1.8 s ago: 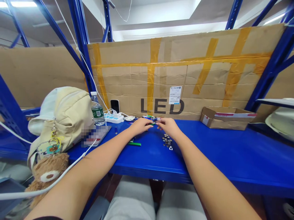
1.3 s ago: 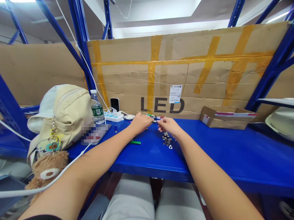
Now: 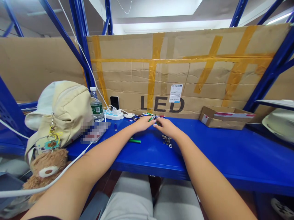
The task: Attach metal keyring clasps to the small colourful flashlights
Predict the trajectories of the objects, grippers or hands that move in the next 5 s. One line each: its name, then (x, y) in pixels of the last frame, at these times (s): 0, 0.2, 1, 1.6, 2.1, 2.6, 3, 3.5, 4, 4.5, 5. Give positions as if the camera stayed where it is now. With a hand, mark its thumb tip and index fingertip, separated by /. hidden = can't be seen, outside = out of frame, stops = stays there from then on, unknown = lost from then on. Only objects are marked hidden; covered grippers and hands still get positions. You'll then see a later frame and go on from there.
green mini flashlight: (151, 119) (151, 120) (149, 123) (149, 124) (148, 122) (141, 117) hidden hidden hidden hidden hidden
blue mini flashlight: hidden hidden hidden hidden hidden hidden hidden (132, 132) (148, 128) stops
left hand: (156, 121)/(151, 124) (156, 121)/(152, 124) (152, 122)/(151, 125) (153, 123)/(151, 125) (152, 122)/(149, 124) (141, 113)/(143, 115) (142, 120)/(143, 119) (132, 134)/(134, 132) (149, 134)/(150, 132) (151, 135)/(149, 131) (151, 135)/(150, 131)
right hand: (154, 125)/(154, 124) (154, 125)/(153, 127) (155, 121)/(155, 125) (155, 122)/(155, 125) (155, 122)/(155, 126) (161, 122)/(159, 119) (159, 124)/(157, 124) (164, 126)/(163, 127) (166, 131)/(166, 131) (165, 132)/(166, 133) (152, 125)/(152, 126)

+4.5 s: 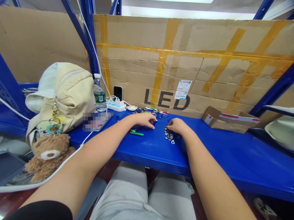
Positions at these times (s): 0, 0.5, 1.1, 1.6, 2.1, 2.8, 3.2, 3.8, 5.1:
left hand: (154, 129)/(152, 125) (154, 130)/(153, 126) (154, 129)/(153, 125) (152, 123)/(152, 121) (149, 116)/(147, 115) (152, 124)/(151, 122) (154, 127)/(152, 124) (154, 126)/(151, 124) (155, 127)/(155, 125)
right hand: (167, 127)/(168, 129) (156, 120)/(155, 120) (155, 121)/(154, 120) (156, 119)/(155, 118) (153, 125)/(148, 122) (160, 123)/(157, 118) (158, 118)/(155, 113) (158, 117)/(153, 110) (159, 118)/(158, 121)

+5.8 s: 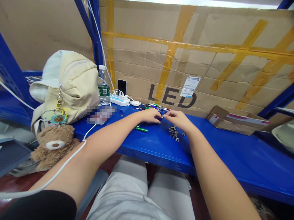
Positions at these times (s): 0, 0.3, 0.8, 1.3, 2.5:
left hand: (159, 123)/(159, 122) (160, 123)/(157, 122) (161, 123)/(156, 123) (160, 122)/(156, 122) (152, 120)/(154, 119)

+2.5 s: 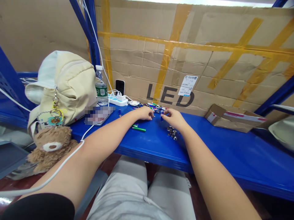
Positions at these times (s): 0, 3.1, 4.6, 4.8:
left hand: (150, 120)/(153, 118) (176, 118)/(175, 110) (165, 119)/(163, 122) (165, 119)/(163, 121)

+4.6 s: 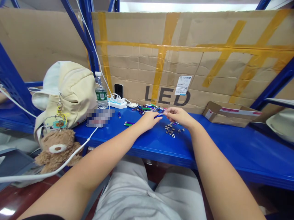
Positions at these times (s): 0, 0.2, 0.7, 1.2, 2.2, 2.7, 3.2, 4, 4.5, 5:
left hand: (162, 118)/(161, 121) (162, 118)/(161, 120) (159, 116)/(161, 115) (162, 114)/(163, 113) (159, 114)/(159, 114) (159, 115)/(160, 115) (160, 115)/(161, 114) (159, 118)/(159, 117) (161, 116)/(160, 115) (162, 120)/(163, 118)
right hand: (163, 114)/(164, 115) (162, 114)/(165, 116) (161, 114)/(165, 116) (162, 111)/(167, 115) (159, 111)/(161, 111) (159, 113)/(163, 115) (159, 112)/(163, 113) (159, 115)/(164, 118) (174, 116)/(176, 118) (179, 124)/(182, 127)

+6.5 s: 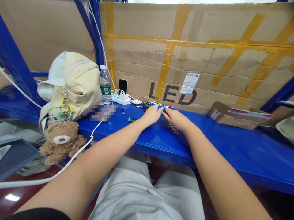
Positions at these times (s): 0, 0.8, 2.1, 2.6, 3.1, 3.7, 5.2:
blue mini flashlight: (159, 108) (161, 110) (157, 113) (158, 117) (155, 102) (159, 103) (160, 110)
blue carabiner keyring clasp: (164, 109) (167, 105) (164, 109) (164, 115) (165, 109) (168, 111) (169, 103)
left hand: (162, 107)/(161, 111) (163, 108)/(164, 113) (161, 111)/(156, 115) (163, 112)/(157, 119) (163, 102)/(159, 107) (168, 102)/(165, 109) (165, 103)/(165, 110)
right hand: (162, 113)/(163, 115) (166, 108)/(166, 114) (162, 113)/(170, 125) (159, 120)/(169, 131) (163, 111)/(169, 115) (161, 112)/(167, 112) (169, 105)/(172, 109)

